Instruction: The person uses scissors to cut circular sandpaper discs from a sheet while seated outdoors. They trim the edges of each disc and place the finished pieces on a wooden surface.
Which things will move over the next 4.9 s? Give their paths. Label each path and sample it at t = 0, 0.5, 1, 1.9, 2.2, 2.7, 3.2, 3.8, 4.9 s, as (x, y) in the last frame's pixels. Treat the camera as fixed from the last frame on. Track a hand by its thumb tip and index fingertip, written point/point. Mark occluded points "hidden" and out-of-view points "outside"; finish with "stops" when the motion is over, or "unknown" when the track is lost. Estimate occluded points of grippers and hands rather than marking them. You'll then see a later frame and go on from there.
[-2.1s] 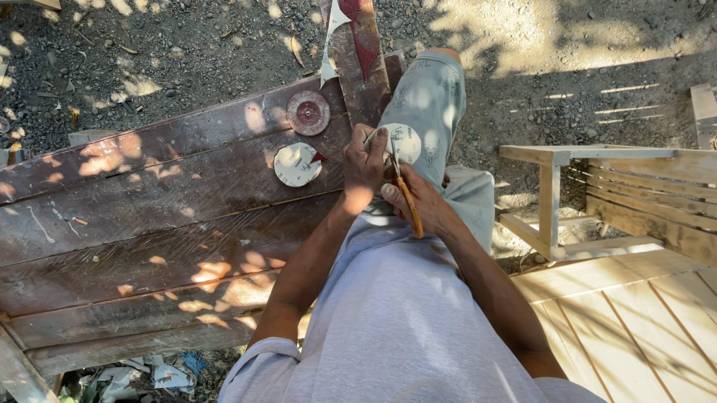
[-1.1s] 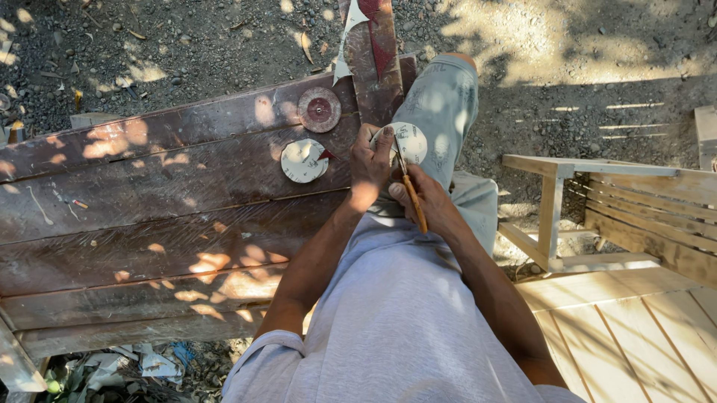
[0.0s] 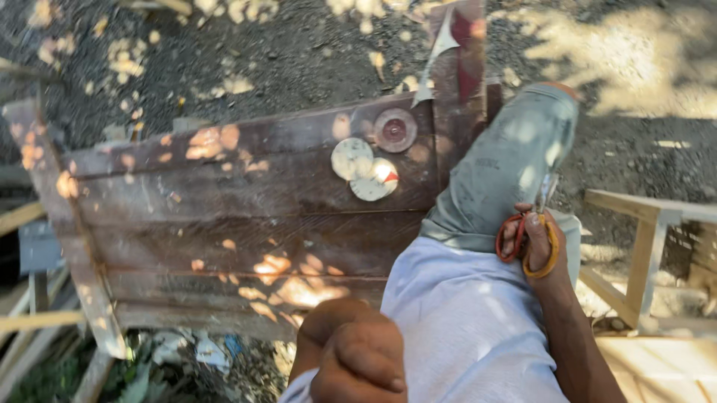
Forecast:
orange-handled scissors: (538, 218) (543, 198) (554, 228) (663, 304) (606, 257) (587, 243) (520, 251) (556, 260) (548, 221)
round sandpaper disc: (374, 180) (374, 180) (374, 180) (374, 180) (379, 172) (375, 175) (449, 211) (528, 218) (519, 220)
left hand: (410, 260)/(401, 237) (417, 162)/(410, 141) (405, 168)/(403, 159) (403, 117)/(399, 115) (388, 184)/(355, 173) (364, 179)/(339, 173) (422, 207)/(424, 189) (491, 204)/(509, 184) (501, 208)/(504, 205)
right hand: (533, 210)/(517, 202) (527, 201)/(524, 190) (524, 230)/(533, 199) (600, 309)/(642, 277) (570, 264)/(582, 238) (550, 252)/(561, 222) (490, 247)/(512, 218) (519, 249)/(554, 226) (518, 220)/(535, 201)

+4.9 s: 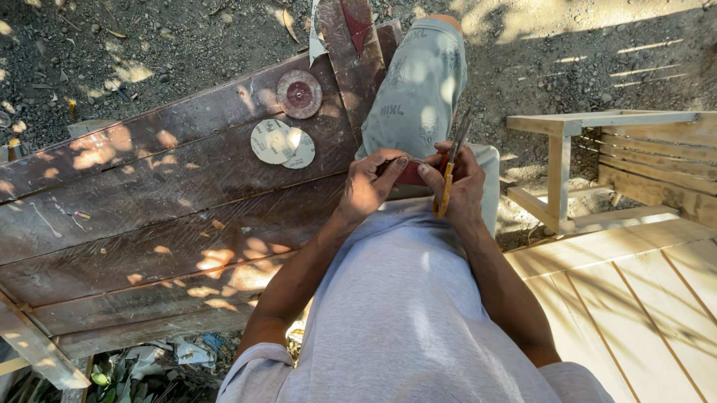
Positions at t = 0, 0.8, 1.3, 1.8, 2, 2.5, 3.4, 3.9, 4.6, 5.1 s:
orange-handled scissors: (450, 163) (444, 151) (452, 148) (450, 150) (450, 144) (440, 146) (466, 154) (464, 153) (434, 181) (426, 174)
round sandpaper disc: (407, 171) (414, 175) (413, 173) (416, 169) (417, 170) (416, 173) (427, 150) (432, 152) (405, 122) (401, 126)
left hand: (402, 162)/(406, 158) (411, 159)/(411, 155) (411, 181)/(407, 156) (413, 178)/(407, 155) (415, 177)/(410, 157) (409, 181)/(404, 160) (422, 156)/(410, 139) (428, 159)/(426, 144) (410, 130)/(409, 118) (403, 133)/(401, 114)
right hand: (424, 169)/(436, 147) (423, 164)/(430, 140) (427, 160)/(436, 139) (428, 158)/(440, 137) (429, 155)/(438, 134) (422, 159)/(426, 135) (435, 158)/(456, 138) (438, 157)/(460, 135) (418, 191)/(424, 169) (407, 183)/(416, 161)

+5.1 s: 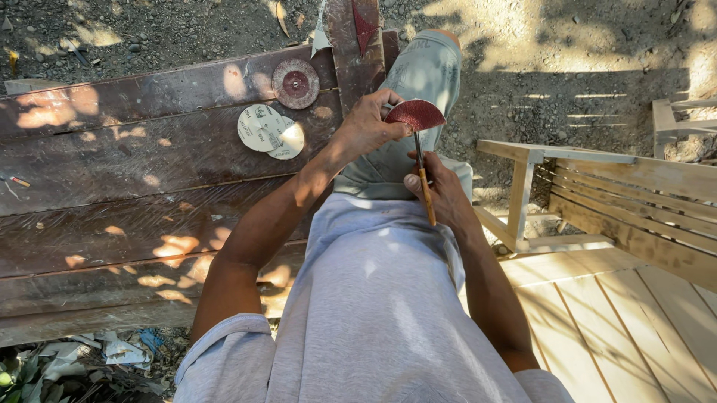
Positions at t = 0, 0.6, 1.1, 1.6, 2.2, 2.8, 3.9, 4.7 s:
round sandpaper disc: (414, 115) (411, 126) (409, 126) (408, 127) (409, 126) (408, 128) (412, 134) (411, 117)
left hand: (405, 128)/(404, 110) (404, 139)/(400, 122) (400, 139)/(398, 124) (400, 140)/(399, 123) (404, 139)/(397, 121) (405, 141)/(402, 123) (404, 134)/(403, 132) (401, 118)/(402, 112)
right hand: (405, 175)/(411, 158) (401, 173)/(405, 158) (402, 174)/(407, 162) (399, 173)/(407, 160) (400, 173)/(407, 163) (396, 174)/(408, 165) (403, 169)/(410, 173) (400, 169)/(403, 142)

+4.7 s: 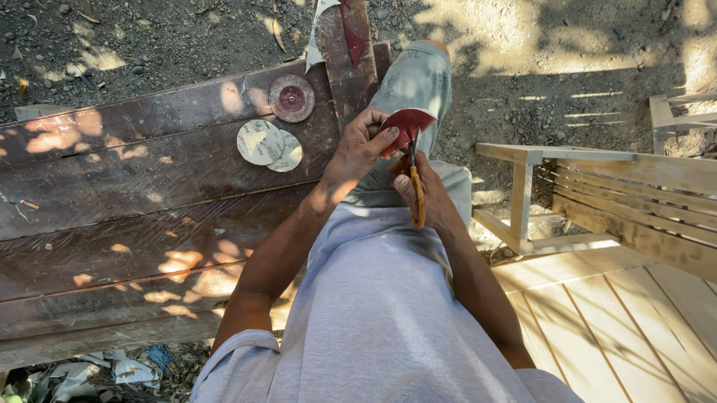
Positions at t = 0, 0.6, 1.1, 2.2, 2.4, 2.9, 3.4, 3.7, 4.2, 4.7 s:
orange-handled scissors: (413, 169) (413, 168) (411, 168) (420, 171) (422, 174) (421, 177) (421, 175) (420, 174) (420, 178) (419, 183)
round sandpaper disc: (406, 128) (407, 131) (407, 130) (409, 131) (411, 136) (412, 144) (413, 142) (413, 142) (414, 143) (399, 131)
left hand: (395, 129)/(397, 123) (395, 134)/(396, 130) (395, 134)/(396, 130) (395, 138)/(404, 106) (399, 141)/(413, 113) (400, 147)/(414, 116) (402, 143)/(417, 113) (401, 144)/(416, 114) (400, 144)/(415, 114) (386, 133)/(388, 109)
right hand: (396, 179)/(398, 152) (395, 177)/(396, 163) (393, 166)/(397, 168) (412, 192)/(405, 165) (411, 191)/(406, 167) (416, 196)/(407, 168) (415, 195)/(411, 165) (415, 194)/(408, 167) (407, 188)/(405, 178) (416, 202)/(410, 182)

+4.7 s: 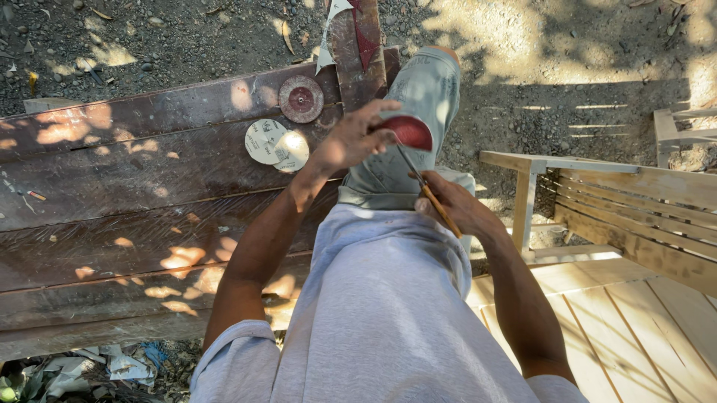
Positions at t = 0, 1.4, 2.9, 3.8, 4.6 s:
orange-handled scissors: (422, 185) (435, 173) (403, 189) (400, 178) (398, 177)
round sandpaper disc: (404, 133) (400, 170) (391, 132) (399, 140) (395, 139)
left hand: (391, 134)/(394, 111) (394, 164)/(405, 142) (388, 113)/(384, 113) (389, 125)/(389, 123) (380, 120)/(381, 121)
right hand: (419, 204)/(414, 185) (408, 193)/(419, 155) (396, 191)/(385, 191) (391, 182)/(383, 178) (381, 179)/(383, 179)

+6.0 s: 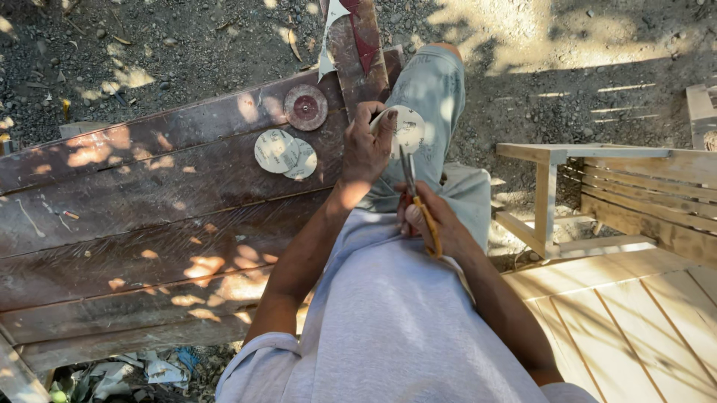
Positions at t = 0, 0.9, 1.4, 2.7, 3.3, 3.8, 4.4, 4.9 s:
orange-handled scissors: (416, 199) (405, 178) (402, 178) (418, 178) (414, 181) (414, 182) (431, 194) (446, 205)
round sandpaper disc: (399, 131) (401, 143) (399, 142) (275, 153) (262, 147) stops
round sandpaper disc: (300, 160) (300, 160) (300, 160) (300, 160) (300, 160) (305, 152) (353, 170) (405, 170)
left hand: (392, 111)/(384, 109) (389, 125)/(383, 126) (384, 126)/(382, 128) (265, 140)/(263, 140) (256, 152)/(238, 165) (307, 156)/(283, 163) (340, 175)/(332, 156) (384, 173)/(386, 135)
right hand: (409, 206)/(396, 189) (392, 185)/(392, 183) (386, 191)/(392, 182) (406, 179)/(401, 178) (397, 188)/(401, 177) (397, 191)/(403, 177) (406, 196)/(423, 160) (411, 208)/(445, 170)

